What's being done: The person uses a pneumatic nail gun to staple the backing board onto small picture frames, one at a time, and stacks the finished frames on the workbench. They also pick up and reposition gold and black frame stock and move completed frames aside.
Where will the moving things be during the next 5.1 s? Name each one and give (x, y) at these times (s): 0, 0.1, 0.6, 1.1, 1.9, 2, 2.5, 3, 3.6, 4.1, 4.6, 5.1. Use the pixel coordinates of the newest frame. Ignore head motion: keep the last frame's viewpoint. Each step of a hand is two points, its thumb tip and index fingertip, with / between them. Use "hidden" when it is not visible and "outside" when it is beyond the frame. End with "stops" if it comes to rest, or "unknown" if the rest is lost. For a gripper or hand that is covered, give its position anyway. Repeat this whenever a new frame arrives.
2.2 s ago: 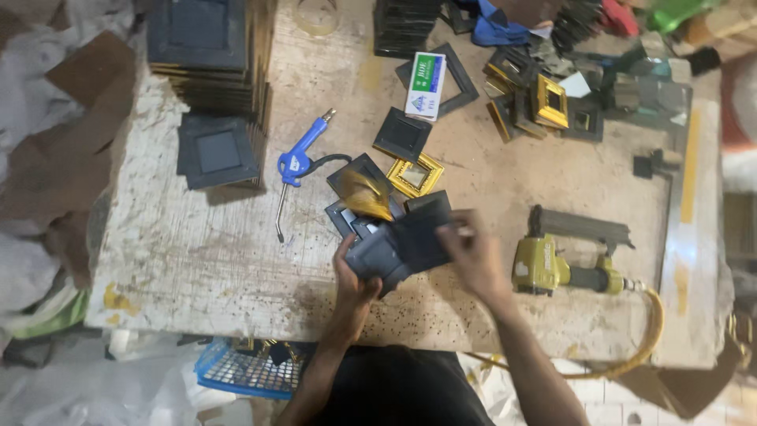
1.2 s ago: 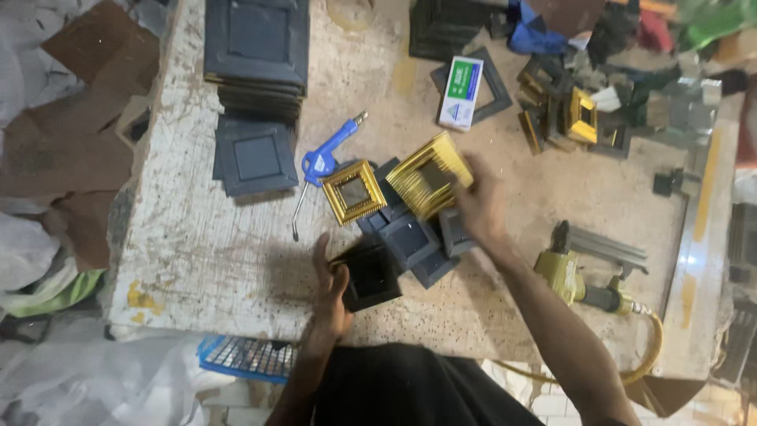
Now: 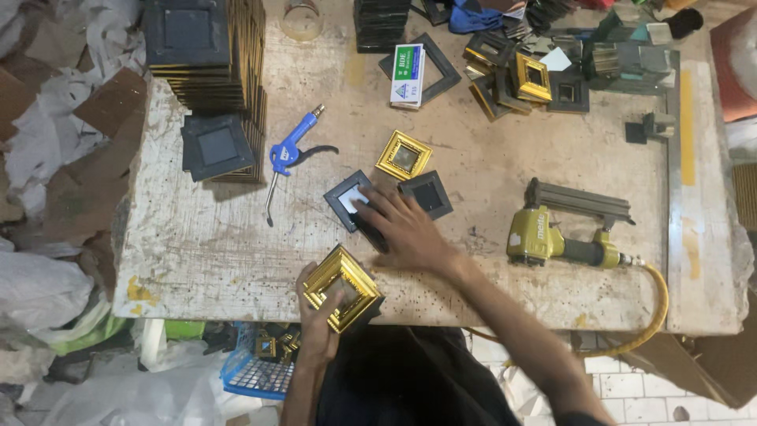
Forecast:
bunch of small gold and black frames: (342, 290) (339, 295) (341, 302) (342, 302) (367, 290) (374, 285) (386, 277) (397, 308) (401, 328) (364, 396) (357, 406) (317, 368)
small gold picture frame: (403, 156) (403, 156) (403, 156) (403, 156) (403, 156) (403, 156) (403, 156) (409, 167) (366, 198) (384, 385) (363, 409) (284, 385)
small black-backed frame: (426, 195) (426, 195) (426, 195) (448, 182) (407, 174) (366, 179) hidden hidden hidden hidden hidden hidden
small black-backed frame: (376, 232) (382, 230) (406, 228) (410, 217) hidden hidden hidden hidden hidden hidden hidden hidden
left hand: (340, 293)/(316, 265) (337, 300)/(312, 269) (339, 307)/(316, 280) (343, 303)/(321, 279) (354, 283)/(334, 263) (360, 280)/(335, 259) (382, 307)/(359, 270) (380, 337)/(356, 286) (397, 370)/(360, 328) (383, 420)/(337, 396) outside (281, 391)/(281, 382)
right hand: (376, 265)/(359, 204) (403, 262)/(352, 213) (408, 260)/(401, 205) (421, 220)/(453, 159) (437, 224)/(438, 164) (427, 231)/(428, 166) (387, 331)/(332, 266) (394, 168)/(411, 118) (359, 202)/(372, 184) (375, 384)/(349, 341) (347, 415)/(348, 399) (262, 393)/(277, 394)

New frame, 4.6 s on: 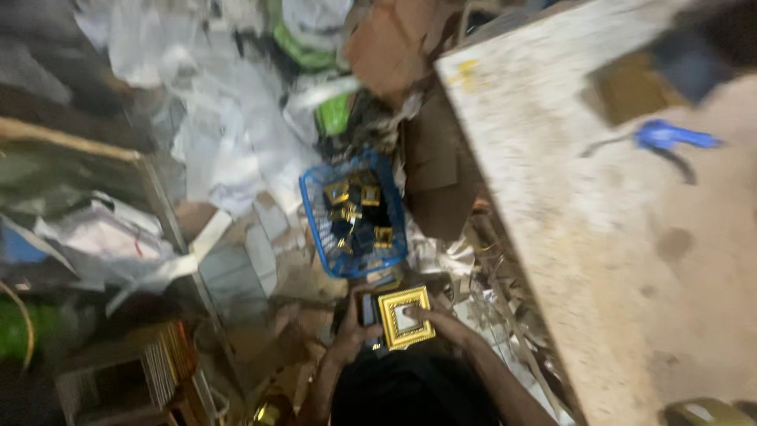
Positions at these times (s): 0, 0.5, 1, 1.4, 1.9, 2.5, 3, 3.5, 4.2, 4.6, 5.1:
bunch of small gold and black frames: (375, 305) (361, 249) (354, 226) (359, 211) (359, 211) (359, 211) hidden hidden hidden hidden hidden
small gold picture frame: (406, 317) (362, 230) hidden hidden hidden hidden hidden hidden hidden hidden hidden
stack of black-backed gold frames: (662, 73) (662, 73) (662, 73) (662, 73) (662, 73) (662, 73) (654, 84) (611, 232) (627, 309) (633, 323) (590, 318)
left hand: (388, 324)/(375, 283) (353, 230)/(352, 226) (349, 213)/(344, 206) (339, 251)/(334, 244) (381, 215)/(371, 208) (588, 103)/(578, 33) (654, 74)/(642, 89) (592, 242)/(604, 194) (603, 344)/(653, 323) (624, 337)/(627, 291) (594, 308)/(587, 269)
right hand: (404, 307)/(400, 298) (352, 216)/(349, 229) (349, 202)/(350, 199) (404, 258)/(398, 261) (539, 250)/(521, 245) (676, 183)/(641, 169) (651, 83)/(628, 77) (601, 261)/(634, 235) (568, 317)/(660, 316) (614, 343)/(659, 326) (657, 402)/(651, 390)

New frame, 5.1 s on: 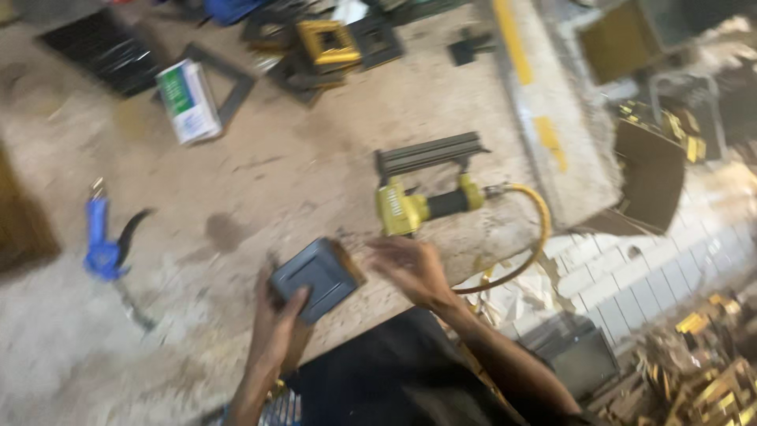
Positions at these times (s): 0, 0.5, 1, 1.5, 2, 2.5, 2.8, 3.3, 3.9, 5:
yellow-green pneumatic nail gun: (428, 189) (419, 203) (488, 292) (457, 273) (458, 298) (459, 296) (439, 276) (448, 285) (434, 278) (442, 283)
stack of black-backed gold frames: (317, 279) (300, 291) (360, 259) (363, 260) (363, 263) (364, 257) (361, 256) (365, 260) (360, 255) (359, 261)
small gold picture frame: hidden hidden hidden hidden hidden (306, 258) (232, 214) stops
small black-backed frame: hidden hidden hidden hidden hidden hidden hidden hidden (285, 240) (302, 220)
left hand: (301, 289)/(274, 268) (291, 295)/(279, 276) (375, 293)/(317, 261) (388, 301)/(359, 266) (390, 304)/(366, 263) (371, 298)/(333, 262) (385, 301)/(361, 271) (387, 304)/(359, 266) (379, 296)/(356, 266) (384, 305)/(357, 266)
right hand: (378, 258)/(376, 239) (426, 203)/(424, 206) (473, 335)/(482, 312) (457, 318)/(466, 302) (453, 336)/(457, 319) (454, 338)/(460, 318) (442, 323)/(449, 304) (448, 331)/(457, 312) (439, 319)/(445, 302) (441, 325)/(450, 308)

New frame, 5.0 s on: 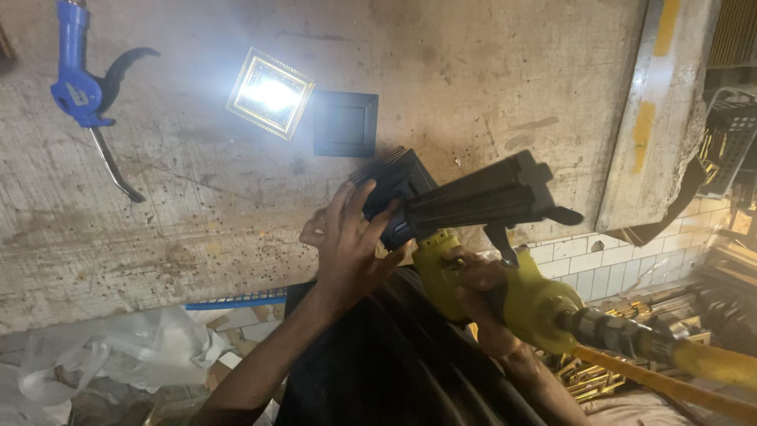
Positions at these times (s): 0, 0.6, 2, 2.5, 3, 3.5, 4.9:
yellow-green pneumatic nail gun: (491, 258) (484, 251) (482, 254) (485, 249) (493, 254) (479, 247) (466, 233)
left hand: (404, 249)/(393, 202) (409, 247)/(395, 213) (409, 245)/(391, 208) (392, 222)/(367, 174) (406, 241)/(408, 202) (408, 236)/(387, 203) (401, 236)/(379, 213)
right hand: (461, 290)/(482, 281) (458, 284)/(477, 275) (455, 286)/(474, 274) (456, 280)/(472, 270) (464, 287)/(485, 275) (455, 283)/(475, 272) (445, 269)/(462, 254)

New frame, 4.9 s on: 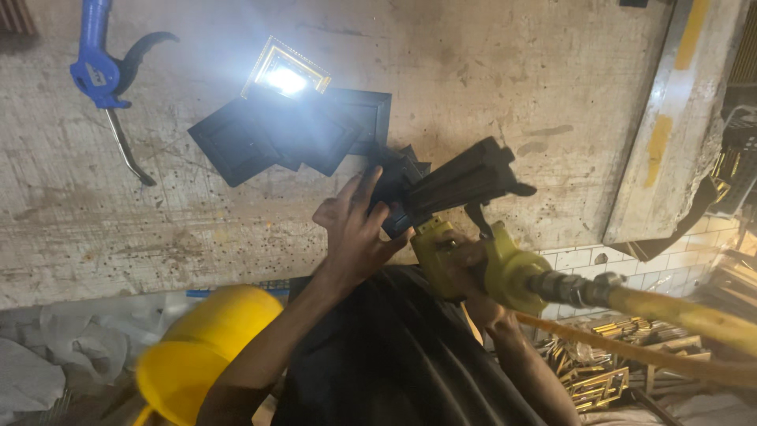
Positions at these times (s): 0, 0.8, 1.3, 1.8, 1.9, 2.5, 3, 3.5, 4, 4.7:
yellow-green pneumatic nail gun: (473, 237) (468, 234) (474, 242) (480, 249) (487, 250) (471, 241) (468, 241) (466, 244) (461, 244) (546, 215)
left hand: (407, 236)/(387, 211) (393, 228)/(383, 189) (399, 231)/(396, 191) (399, 219)/(374, 182) (387, 209)/(357, 164) (391, 227)/(393, 189) (394, 235)/(391, 196) (397, 235)/(380, 193) (397, 234)/(390, 204) (341, 189)/(317, 149)
right hand: (450, 271)/(467, 257) (446, 263)/(460, 255) (451, 270)/(469, 260) (452, 275)/(463, 267) (458, 279)/(473, 273) (444, 269)/(461, 261) (439, 263)/(454, 255) (445, 266)/(460, 258) (443, 270)/(458, 263) (521, 229)/(534, 222)

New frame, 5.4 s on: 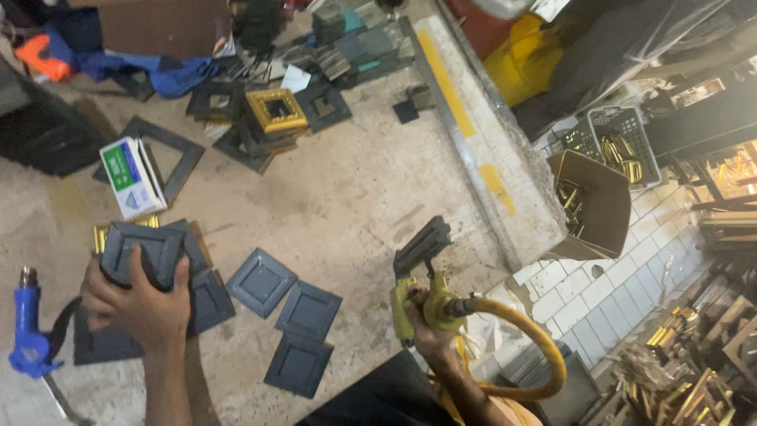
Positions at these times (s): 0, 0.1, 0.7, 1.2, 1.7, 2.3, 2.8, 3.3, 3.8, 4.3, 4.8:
yellow-green pneumatic nail gun: (426, 290) (424, 290) (410, 295) (441, 295) (446, 286) (418, 316) (422, 331) (425, 327) (402, 315) (412, 326) (436, 286)
small black-backed frame: (297, 366) (297, 366) (298, 362) (300, 360) (325, 314) (341, 321) (341, 329) (276, 319) (252, 318) stops
small black-backed frame: (309, 312) (309, 312) (309, 312) (309, 312) (309, 312) (309, 312) (309, 312) (309, 312) (329, 318) (326, 326) (290, 333)
left hand: (192, 260)/(146, 252) (198, 264)/(158, 257) (235, 273)/(225, 247) (319, 375)/(289, 353) (354, 337)/(329, 304) (367, 346)/(341, 326) (365, 355)/(346, 326) (350, 342)/(318, 322) (355, 344)/(340, 326) (357, 348)/(337, 330) (327, 339)/(296, 334)
right hand: (404, 296)/(416, 287) (402, 297)/(412, 287) (392, 302)/(400, 294) (418, 312)/(425, 304) (427, 307)/(436, 295) (418, 353)/(422, 339) (420, 364)/(427, 352) (420, 367)/(427, 354) (411, 351)/(417, 335) (412, 363)/(418, 348) (435, 308)/(440, 300)

